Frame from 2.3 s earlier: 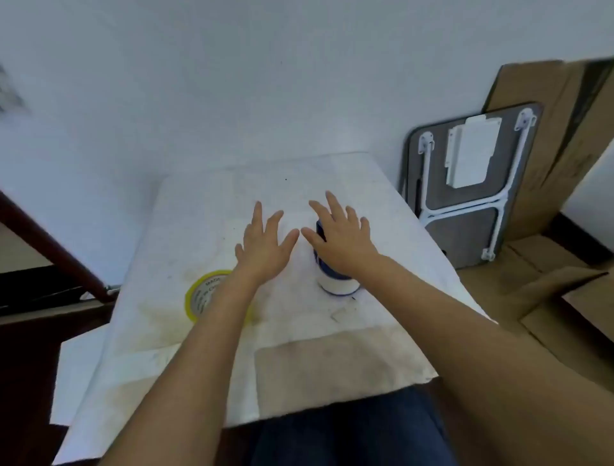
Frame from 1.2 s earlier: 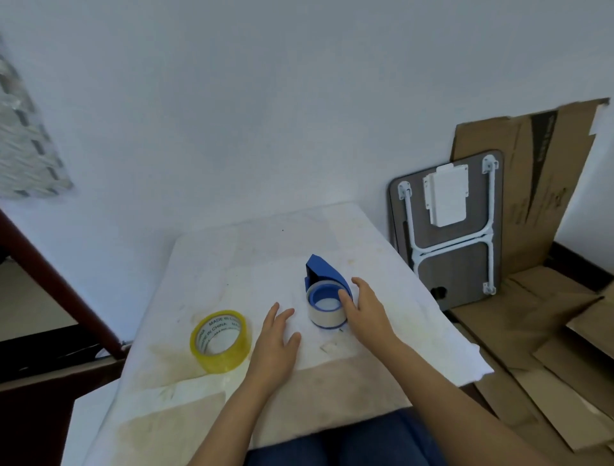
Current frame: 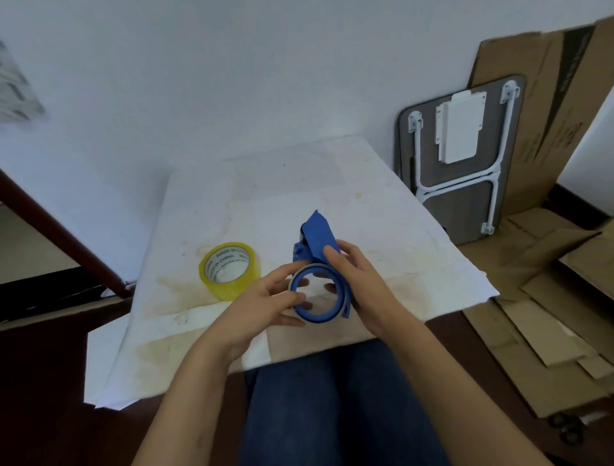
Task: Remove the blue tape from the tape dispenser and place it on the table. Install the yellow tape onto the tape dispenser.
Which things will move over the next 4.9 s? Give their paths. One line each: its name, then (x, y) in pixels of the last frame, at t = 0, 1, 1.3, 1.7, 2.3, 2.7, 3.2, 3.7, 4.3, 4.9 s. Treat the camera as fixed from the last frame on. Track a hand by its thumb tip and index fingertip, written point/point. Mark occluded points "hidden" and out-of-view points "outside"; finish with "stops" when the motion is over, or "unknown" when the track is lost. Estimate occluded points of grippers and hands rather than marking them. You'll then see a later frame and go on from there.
blue tape dispenser: (320, 261) (332, 265) (326, 271) (333, 267) (346, 259) (368, 253) (369, 252) (356, 252) (329, 267) (342, 269)
nearly empty whitish tape roll: (318, 292) (307, 289) (291, 289) (298, 277) (309, 263) (273, 216) (274, 201) (275, 208) stops
yellow tape roll: (229, 270) (229, 270) (229, 270) (229, 270) (229, 270) (229, 270) (229, 270) (229, 270) (232, 268) (262, 284)
left hand: (305, 292)/(314, 261) (296, 269)/(306, 251) (289, 268)/(282, 241) (310, 313)/(301, 237) (325, 287)/(303, 239) (290, 230)/(257, 206) (287, 213)/(256, 187) (276, 214)/(258, 186) (260, 281)/(213, 232) (273, 323)/(261, 254)
right hand: (326, 248)/(324, 244) (331, 258)/(333, 254) (323, 266)/(328, 259) (330, 259)/(336, 255) (352, 241)/(344, 252) (378, 238)/(377, 243) (378, 236)/(378, 243) (363, 234)/(364, 239) (335, 251)/(336, 254) (348, 254)/(355, 256)

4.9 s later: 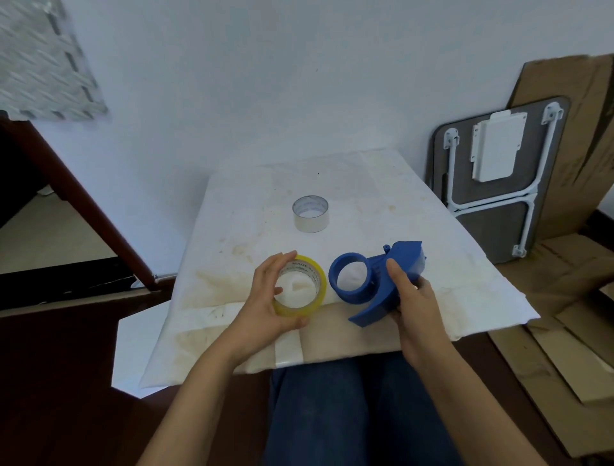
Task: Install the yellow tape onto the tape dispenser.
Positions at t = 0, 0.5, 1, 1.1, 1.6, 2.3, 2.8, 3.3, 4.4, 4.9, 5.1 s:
blue tape dispenser: (380, 277) (397, 271) (397, 271) (397, 269) (386, 264) (374, 274) (369, 279) (370, 280) (346, 258) (346, 251) (348, 251)
yellow tape roll: (298, 285) (322, 299) (331, 313) (332, 309) (329, 295) (334, 298) (334, 296) (337, 300) (341, 297) stops
left hand: (308, 323)/(302, 255) (321, 308)/(311, 270) (333, 319)/(331, 305) (326, 309)/(330, 303) (322, 303)/(327, 289) (321, 288)/(321, 262) (318, 265)/(321, 256) (322, 266)/(322, 258) (337, 289)/(345, 286) (343, 296)/(342, 286) (343, 298)/(344, 285)
right hand: (387, 262)/(391, 266) (407, 258)/(414, 262) (407, 257)/(415, 259) (407, 256)/(417, 257) (385, 264)/(400, 253) (386, 266)/(375, 267) (378, 272)/(368, 269) (381, 273)/(366, 272) (378, 258)/(377, 244) (350, 273)/(353, 261) (360, 264)/(358, 261)

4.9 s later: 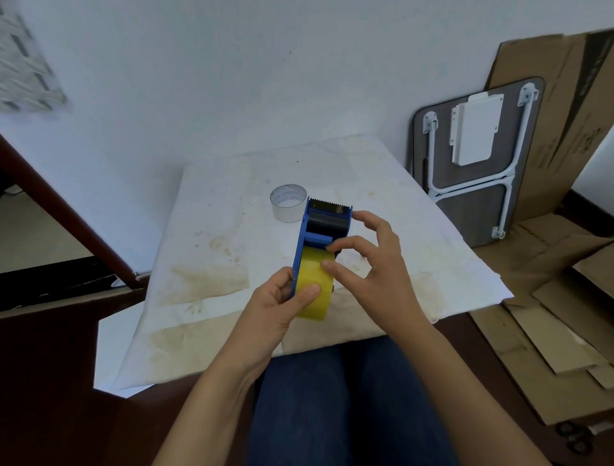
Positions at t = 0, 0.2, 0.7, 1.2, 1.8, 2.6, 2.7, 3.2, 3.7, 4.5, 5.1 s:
blue tape dispenser: (320, 240) (322, 240) (329, 242) (331, 255) (336, 265) (331, 269) (335, 269) (342, 262) (345, 266) (342, 269) (341, 275)
yellow tape roll: (315, 282) (315, 284) (323, 289) (327, 299) (334, 311) (325, 315) (329, 316) (325, 304) (329, 307) (330, 311) (331, 316)
left hand: (317, 286)/(319, 276) (318, 288)/(319, 275) (322, 291)/(326, 279) (319, 286)/(329, 283) (333, 297)/(338, 290) (326, 300)/(333, 292) (331, 307)/(336, 294) (326, 304)/(332, 294) (337, 309)/(336, 292) (353, 298)/(345, 262) (355, 304)/(345, 260)
right hand: (324, 262)/(327, 250) (334, 252)/(332, 250) (349, 241)/(349, 244) (349, 244)/(353, 246) (359, 231)/(356, 235) (351, 229)/(355, 234) (355, 225)/(361, 231) (364, 220)/(367, 225) (374, 209)/(377, 219) (371, 200)/(376, 210) (370, 201)/(369, 211)

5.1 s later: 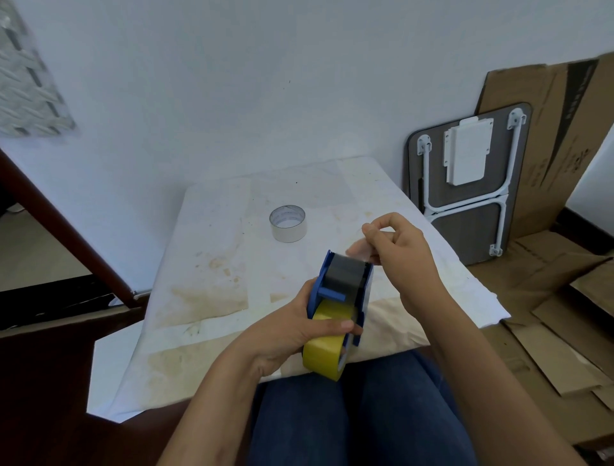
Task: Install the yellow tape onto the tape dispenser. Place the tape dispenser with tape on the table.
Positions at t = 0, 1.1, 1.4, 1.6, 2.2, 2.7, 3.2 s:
blue tape dispenser: (339, 296) (334, 284) (335, 282) (338, 282) (357, 280) (365, 228) (358, 214)
yellow tape roll: (329, 337) (318, 329) (318, 329) (321, 329) (333, 312) (366, 248) (384, 211)
left hand: (353, 326)/(342, 281) (334, 303)/(345, 288) (332, 299)/(345, 287) (330, 298)/(346, 289) (325, 265)/(324, 252) (289, 245)/(296, 236) (290, 228)/(294, 223)
right hand: (366, 224)/(365, 233) (353, 258)/(341, 255) (351, 255)/(332, 260) (356, 252)/(322, 266) (378, 260)/(340, 265) (353, 230)/(369, 213) (346, 224)/(357, 205)

